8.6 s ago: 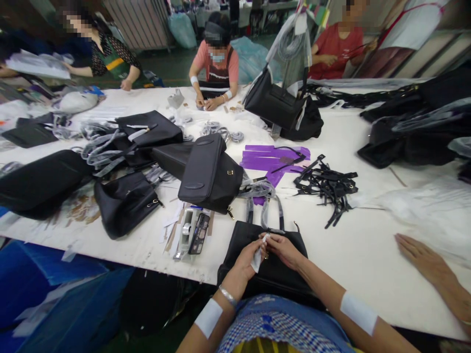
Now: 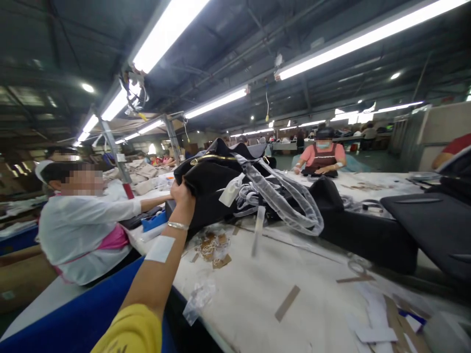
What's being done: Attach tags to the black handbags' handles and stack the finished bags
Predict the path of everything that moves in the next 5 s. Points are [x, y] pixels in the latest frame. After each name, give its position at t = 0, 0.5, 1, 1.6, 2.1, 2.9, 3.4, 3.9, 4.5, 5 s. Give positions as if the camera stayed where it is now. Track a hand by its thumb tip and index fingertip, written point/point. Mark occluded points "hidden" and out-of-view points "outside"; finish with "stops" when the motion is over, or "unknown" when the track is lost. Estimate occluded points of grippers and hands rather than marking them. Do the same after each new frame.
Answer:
black handbag with gold zipper: [210, 175] hidden hidden hidden hidden hidden hidden [204, 205] stops
black handbag with gold clasp: [434, 230] [434, 230] [434, 230] outside outside [303, 191] [263, 234] outside [300, 351] [304, 346]

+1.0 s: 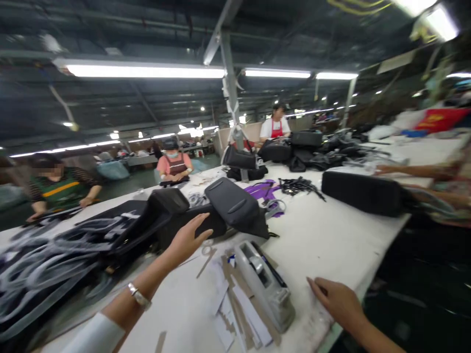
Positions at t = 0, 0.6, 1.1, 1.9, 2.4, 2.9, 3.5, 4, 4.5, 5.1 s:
black handbag with gold clasp: [237, 207] [249, 205] [253, 191] hidden hidden outside outside outside outside outside
left hand: [211, 229]/[210, 213] [265, 198]/[259, 204] [245, 154]/[241, 166] unknown
right hand: [312, 280]/[321, 297] [314, 278]/[323, 295] [315, 277]/[322, 292] outside outside outside/[240, 317] outside/[227, 311] [228, 347]/[231, 315] unknown

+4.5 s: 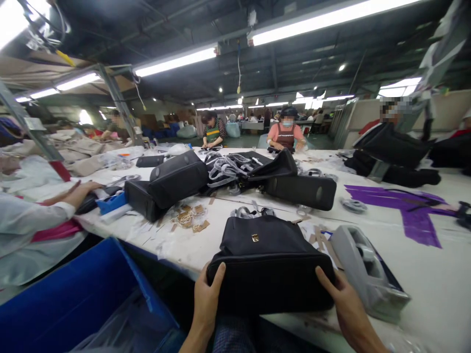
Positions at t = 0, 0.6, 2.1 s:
black handbag with gold clasp: [269, 264] [271, 276] [257, 252]
left hand: [223, 264]/[223, 260] [214, 278]/[217, 273] [216, 266]/[200, 248]

